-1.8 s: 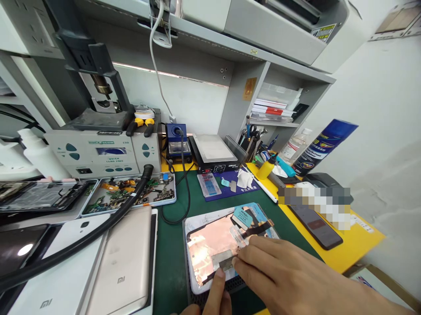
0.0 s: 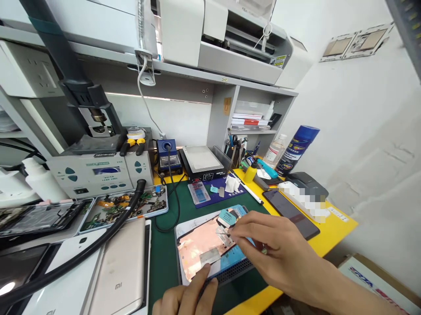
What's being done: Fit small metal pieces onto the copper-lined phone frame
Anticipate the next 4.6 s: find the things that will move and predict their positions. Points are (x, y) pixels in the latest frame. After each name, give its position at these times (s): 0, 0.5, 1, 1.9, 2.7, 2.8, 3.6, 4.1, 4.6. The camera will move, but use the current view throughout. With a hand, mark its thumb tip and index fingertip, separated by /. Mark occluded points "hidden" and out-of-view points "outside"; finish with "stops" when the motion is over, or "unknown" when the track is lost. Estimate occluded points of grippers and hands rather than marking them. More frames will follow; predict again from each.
small thin gray metal piece: (211, 256) (217, 255) hidden hidden hidden hidden (200, 231) (207, 198) (200, 195)
small white wiping cloth: (232, 185) (232, 185) (232, 185) (232, 185) (232, 185) (232, 185) (232, 185) (229, 184) (200, 198)
copper-lined phone frame: (210, 244) (221, 238) (240, 234) (245, 238) (219, 236) (217, 238) (208, 248) (215, 242) (215, 242)
right hand: (240, 240)/(229, 243) (269, 241)/(261, 242) (291, 250)/(281, 252) (294, 261)/(281, 263) (239, 242)/(232, 252) (240, 242)/(233, 252) (224, 283)/(218, 280) (235, 175)/(235, 172) (206, 190)/(204, 189)

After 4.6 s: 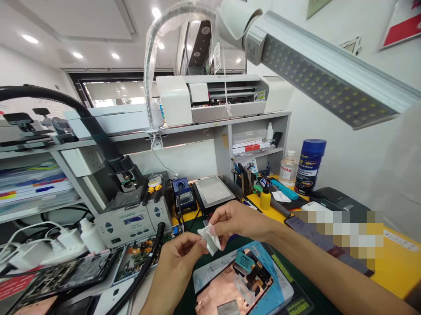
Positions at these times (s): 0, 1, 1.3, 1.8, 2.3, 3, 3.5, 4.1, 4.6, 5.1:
small thin gray metal piece: (206, 238) (202, 243) (197, 239) (204, 246) (201, 246) (202, 248) (190, 236) (190, 225) (198, 232) (195, 224)
small white wiping cloth: (212, 237) (208, 241) (216, 218) (208, 236) (213, 220) (210, 246) (212, 240) (206, 232) (211, 232) (207, 229)
left hand: (210, 238)/(208, 251) (205, 242)/(202, 257) (195, 236)/(197, 249) (204, 241)/(202, 255) (199, 241)/(199, 256) (200, 243)/(200, 260) (184, 234)/(183, 245) (187, 227)/(189, 234) (200, 236)/(199, 253) (198, 231)/(200, 238)
right hand: (209, 234)/(209, 231) (199, 249)/(202, 251) (210, 214)/(216, 225) (205, 234)/(208, 245) (205, 217)/(210, 230) (198, 248)/(209, 254) (201, 241)/(216, 247) (204, 225)/(203, 239) (205, 224)/(209, 236) (203, 215)/(211, 234)

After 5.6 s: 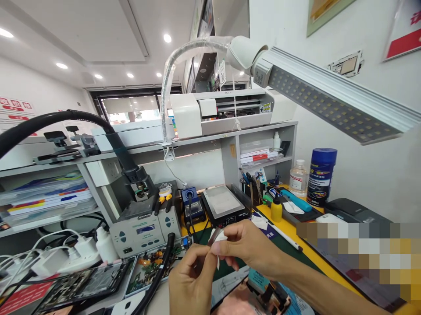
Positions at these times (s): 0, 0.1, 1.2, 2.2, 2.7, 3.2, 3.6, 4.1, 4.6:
small thin gray metal piece: (214, 237) (215, 237) (209, 235) (208, 239) (208, 239) (213, 246) (211, 243) (213, 249) (214, 243)
small white wiping cloth: (220, 242) (221, 241) (222, 233) (216, 234) (220, 238) (223, 240) (223, 247) (224, 258) (226, 253)
left hand: (219, 248)/(219, 256) (220, 250)/(221, 263) (215, 244)/(215, 250) (210, 244)/(212, 254) (211, 243)/(213, 255) (214, 246)/(214, 259) (211, 243)/(210, 250) (214, 246)/(212, 251) (216, 247)/(215, 252)
right hand: (212, 248)/(218, 257) (213, 249)/(217, 254) (225, 236)/(224, 249) (223, 239)/(213, 235) (220, 226)/(222, 245) (219, 244)/(224, 253) (217, 247)/(224, 251) (220, 258)/(231, 264) (221, 250)/(233, 260)

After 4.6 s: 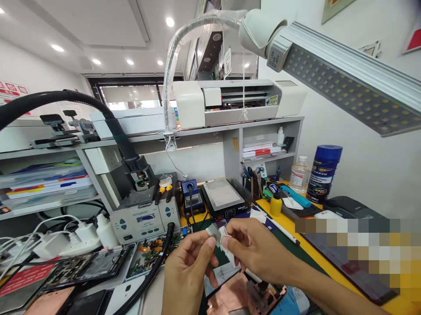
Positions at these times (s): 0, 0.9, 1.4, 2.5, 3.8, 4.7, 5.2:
small thin gray metal piece: (214, 234) (218, 242) (206, 235) (223, 242) (216, 243) (214, 236) (211, 234)
small white wiping cloth: (226, 243) (224, 239) (225, 239) (233, 240) (222, 238) (220, 229) (226, 218)
left hand: (217, 237)/(215, 242) (218, 242)/(223, 240) (207, 229)/(212, 231) (223, 238)/(220, 242) (214, 242)/(212, 238) (214, 234)/(208, 238) (208, 234)/(201, 235)
right hand: (222, 240)/(234, 250) (226, 233)/(224, 249) (231, 231)/(228, 229) (238, 235)/(236, 251) (223, 239)/(239, 249) (220, 225)/(216, 236) (225, 209)/(226, 222)

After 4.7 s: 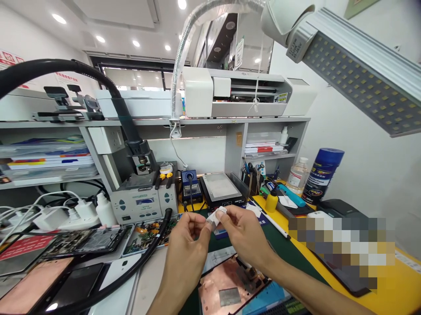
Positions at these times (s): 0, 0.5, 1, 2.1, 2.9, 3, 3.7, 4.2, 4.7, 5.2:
small thin gray metal piece: (212, 222) (209, 220) (215, 224) (214, 226) (214, 227) stops
small white wiping cloth: (218, 216) (225, 206) (224, 215) (222, 218) (220, 218) (221, 218) (220, 219) stops
left hand: (212, 220)/(206, 223) (207, 219)/(199, 221) (213, 222)/(206, 218) (212, 226)/(206, 222) stops
right hand: (219, 213)/(214, 222) (225, 198)/(224, 210) (221, 210)/(218, 225) (218, 231)/(219, 231) (217, 227)/(215, 230) (218, 227)/(217, 232) (215, 229)/(216, 229) (219, 228)/(217, 232) (214, 233)/(216, 231) (215, 229)/(213, 233)

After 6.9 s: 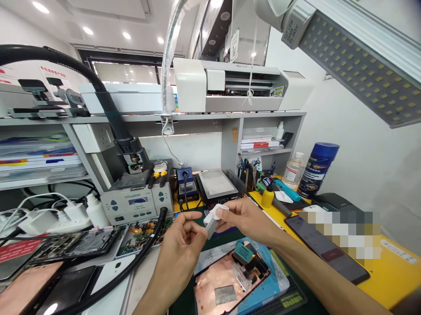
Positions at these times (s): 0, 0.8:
small white wiping cloth: (216, 214) (215, 223)
right hand: (217, 210)/(211, 223) (212, 233)/(216, 238)

